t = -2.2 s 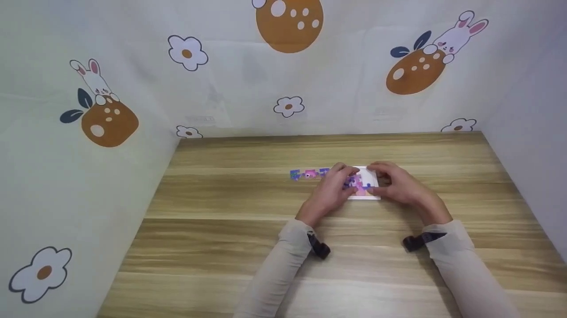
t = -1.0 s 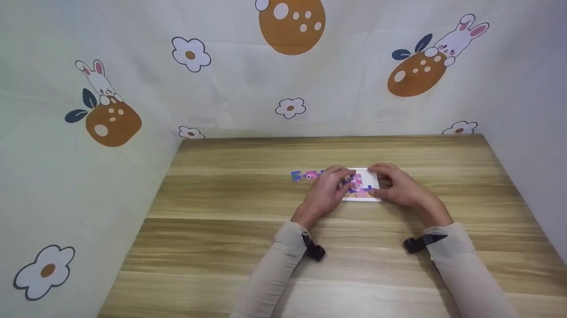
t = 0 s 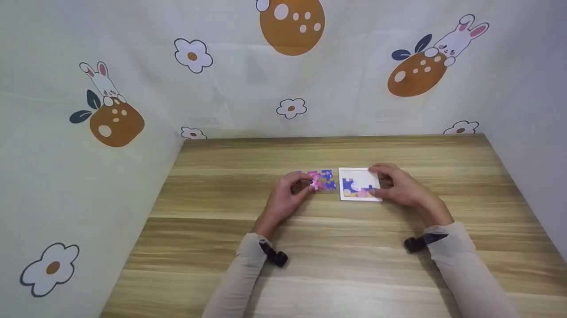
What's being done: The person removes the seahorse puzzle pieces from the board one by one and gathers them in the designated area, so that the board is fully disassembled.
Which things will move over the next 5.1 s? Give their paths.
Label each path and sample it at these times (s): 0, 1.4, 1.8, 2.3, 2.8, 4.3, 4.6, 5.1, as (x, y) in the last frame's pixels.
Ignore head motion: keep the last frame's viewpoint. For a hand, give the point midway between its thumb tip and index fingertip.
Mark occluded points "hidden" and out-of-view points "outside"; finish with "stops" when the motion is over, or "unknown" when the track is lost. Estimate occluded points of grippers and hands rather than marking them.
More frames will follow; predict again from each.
left hand: (311, 185) (316, 188) (337, 183) (347, 187) (348, 188) (347, 185) (346, 184) (341, 181)

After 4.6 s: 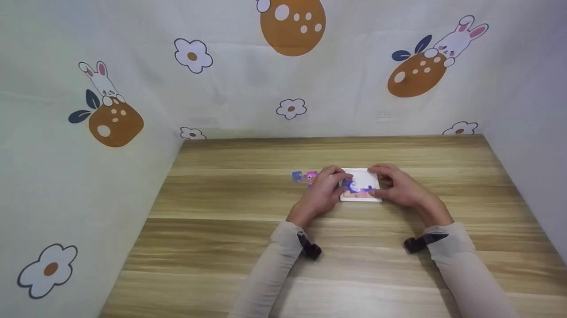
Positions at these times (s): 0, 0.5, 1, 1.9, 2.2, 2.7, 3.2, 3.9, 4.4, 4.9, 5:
blue puzzle piece with white fin: (349, 184) (344, 181) (329, 171) (300, 188) stops
left hand: (346, 184) (341, 182) (326, 173) (297, 191) (297, 194) (294, 193) (305, 191) (340, 194) (360, 194) stops

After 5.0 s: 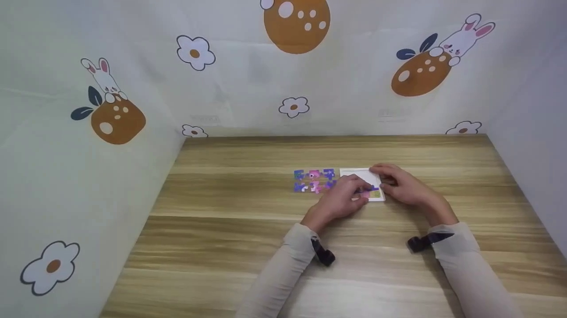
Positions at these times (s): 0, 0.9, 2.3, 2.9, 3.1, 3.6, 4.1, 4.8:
yellow and blue corner puzzle piece: (374, 192) (375, 192) (396, 222) (396, 222) (396, 222) (391, 222) (382, 224) (359, 216)
left hand: (365, 196) (367, 195) (370, 192) (386, 217) (392, 222) (389, 224) (375, 225) (354, 219)

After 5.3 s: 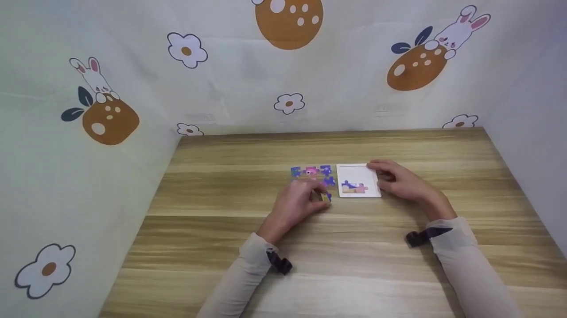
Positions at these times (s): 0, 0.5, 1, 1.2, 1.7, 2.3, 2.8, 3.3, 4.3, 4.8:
left hand: (325, 202) (324, 204) (329, 200) (329, 198) (331, 195) (351, 194) stops

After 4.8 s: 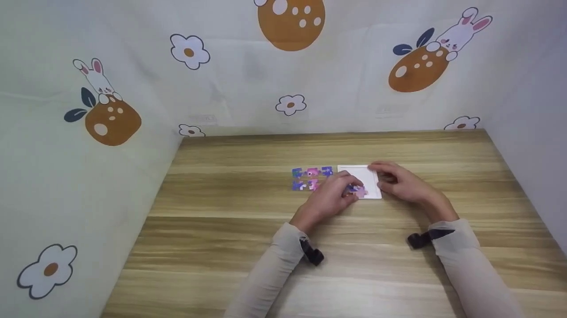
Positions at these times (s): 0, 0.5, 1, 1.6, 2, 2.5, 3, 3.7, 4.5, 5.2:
light pink seahorse tail puzzle piece: (360, 191) (347, 184) (320, 188) (317, 195) (316, 196) (316, 196) (318, 197) hidden hidden hidden
left hand: (356, 194) (343, 187) (317, 192) (314, 199) (311, 200) (312, 201) (316, 201) (343, 201) (348, 196) (348, 191)

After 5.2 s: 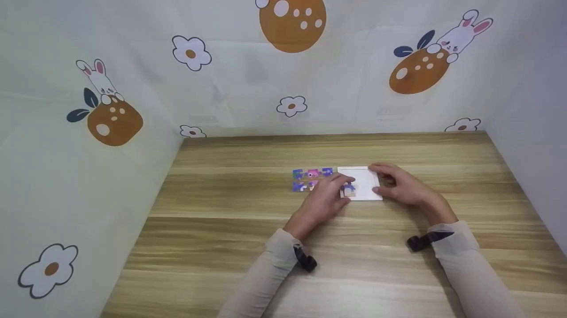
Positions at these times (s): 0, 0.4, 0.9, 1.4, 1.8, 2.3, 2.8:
peach and blue corner puzzle piece: (350, 190) (349, 191) (349, 195) (350, 194) (348, 192) (319, 188) (302, 195)
left hand: (349, 192) (346, 192) (350, 198) (347, 197) (345, 194) (317, 189) (299, 197)

